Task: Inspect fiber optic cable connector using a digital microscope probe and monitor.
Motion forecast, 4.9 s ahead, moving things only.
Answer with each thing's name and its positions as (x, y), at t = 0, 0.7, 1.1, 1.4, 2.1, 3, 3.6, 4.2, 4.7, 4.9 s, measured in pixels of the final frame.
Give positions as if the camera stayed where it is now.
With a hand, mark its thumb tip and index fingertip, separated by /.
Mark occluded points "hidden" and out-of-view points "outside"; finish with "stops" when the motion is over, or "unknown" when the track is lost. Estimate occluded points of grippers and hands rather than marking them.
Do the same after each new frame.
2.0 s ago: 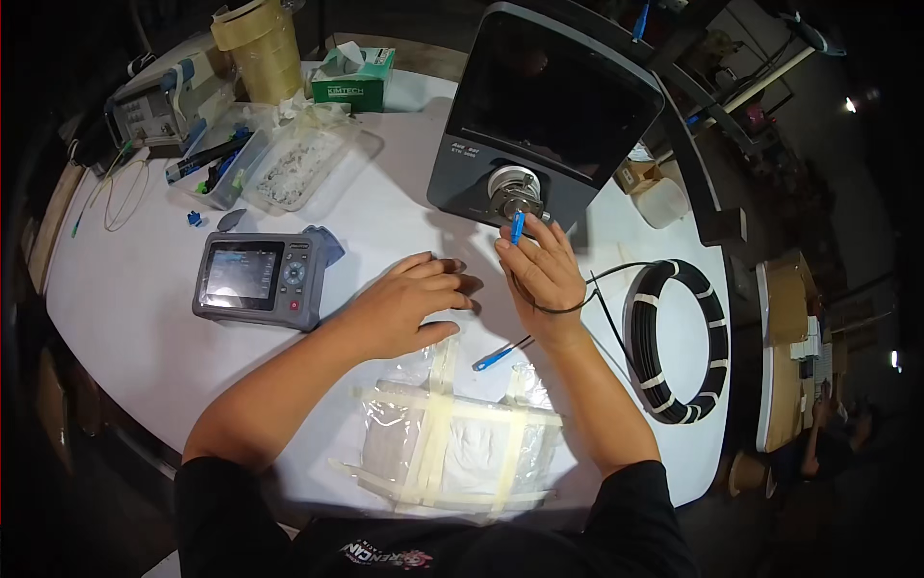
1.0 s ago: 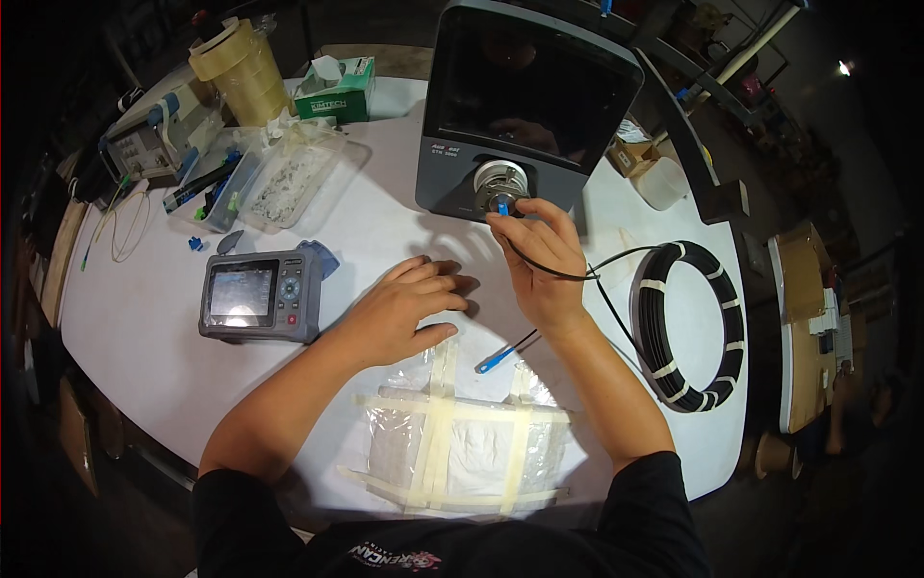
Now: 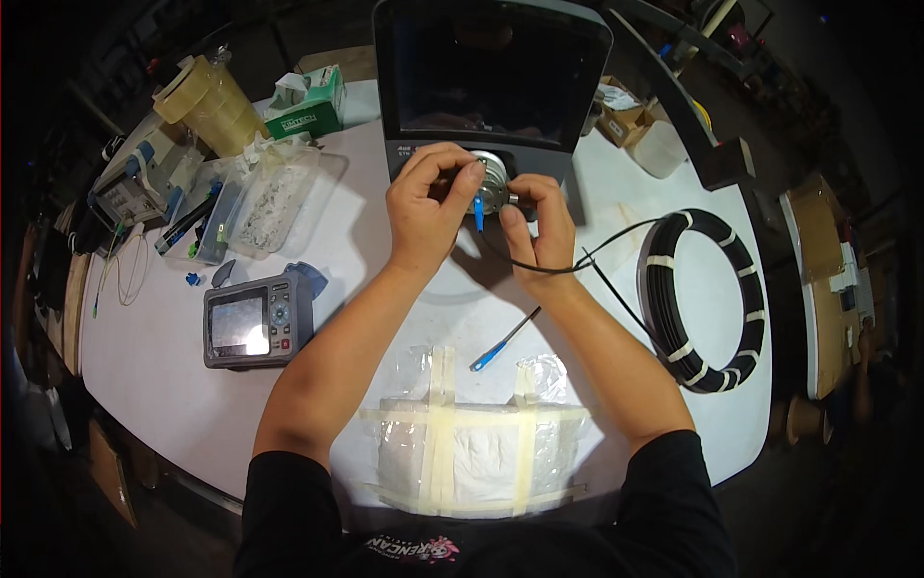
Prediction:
right hand: (498, 209)/(514, 187) (510, 194)/(508, 195) (509, 197)/(510, 197) (510, 198)/(512, 197) (510, 193)/(506, 212) (515, 195)/(509, 211) (516, 201)/(510, 207) (514, 202)/(508, 205) (507, 214)/(504, 210) (511, 214)/(507, 209)

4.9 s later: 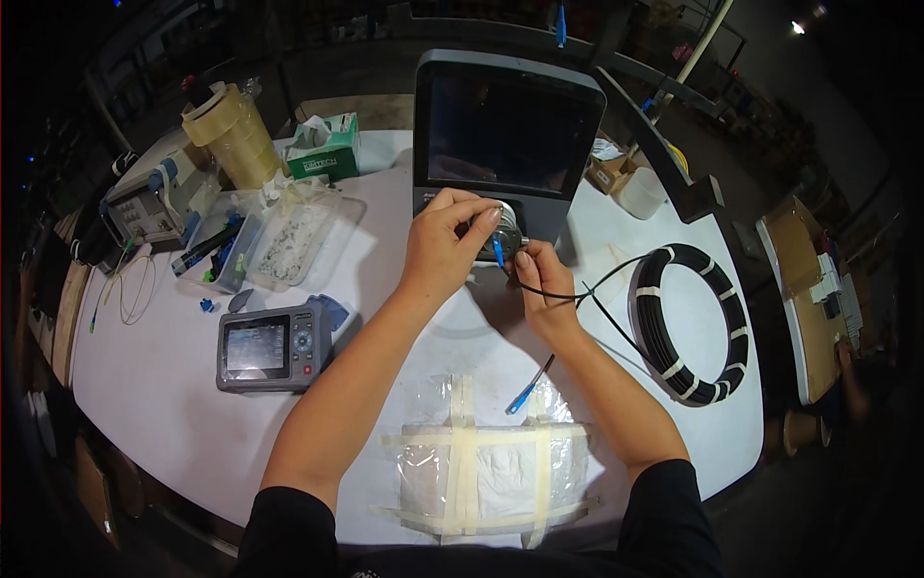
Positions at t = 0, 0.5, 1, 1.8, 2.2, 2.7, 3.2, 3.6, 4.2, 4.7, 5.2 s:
right hand: (515, 255)/(510, 252) (524, 236)/(511, 245) (520, 240)/(509, 250) (516, 245)/(512, 246) (516, 246)/(510, 246) (514, 245)/(508, 246) (513, 242)/(506, 245) stops

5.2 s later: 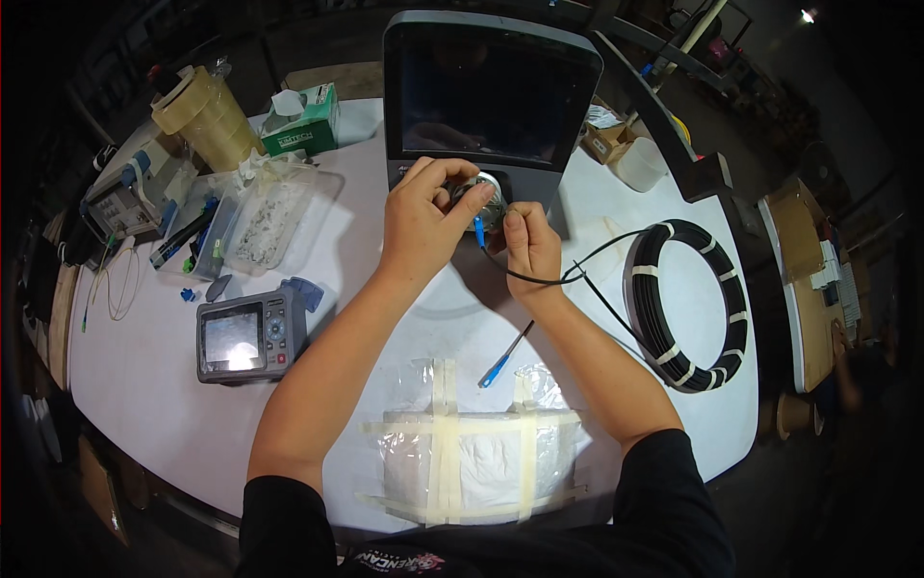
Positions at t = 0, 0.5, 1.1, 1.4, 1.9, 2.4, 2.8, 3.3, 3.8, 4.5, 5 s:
left hand: (487, 191)/(479, 180) (486, 188)/(484, 179) (466, 194)/(462, 193) (444, 195)/(476, 216) (442, 194)/(489, 223) (446, 195)/(490, 219) (444, 187)/(490, 217) stops
right hand: (509, 213)/(501, 222) (511, 215)/(505, 223) (506, 220)/(507, 217) (492, 234)/(508, 194) (487, 243)/(501, 191) (484, 244)/(504, 186) (477, 247)/(498, 188) (479, 247)/(503, 190) stops

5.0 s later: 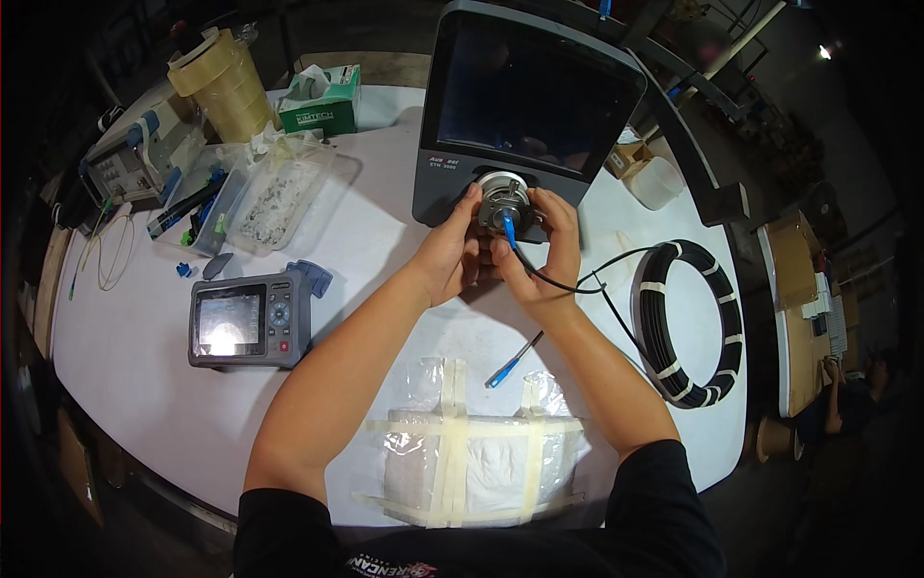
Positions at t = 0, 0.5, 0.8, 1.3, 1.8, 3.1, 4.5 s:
left hand: (472, 183)/(510, 218) (469, 184)/(508, 214) (468, 183)/(506, 216) (470, 185)/(505, 215) (466, 182)/(508, 211) (504, 226)/(502, 186) (507, 231)/(502, 181)
right hand: (503, 247)/(535, 193) (500, 248)/(530, 193) (495, 249)/(528, 192) (496, 248)/(526, 192) (496, 246)/(527, 191) (498, 250)/(525, 191) (495, 256)/(510, 205)

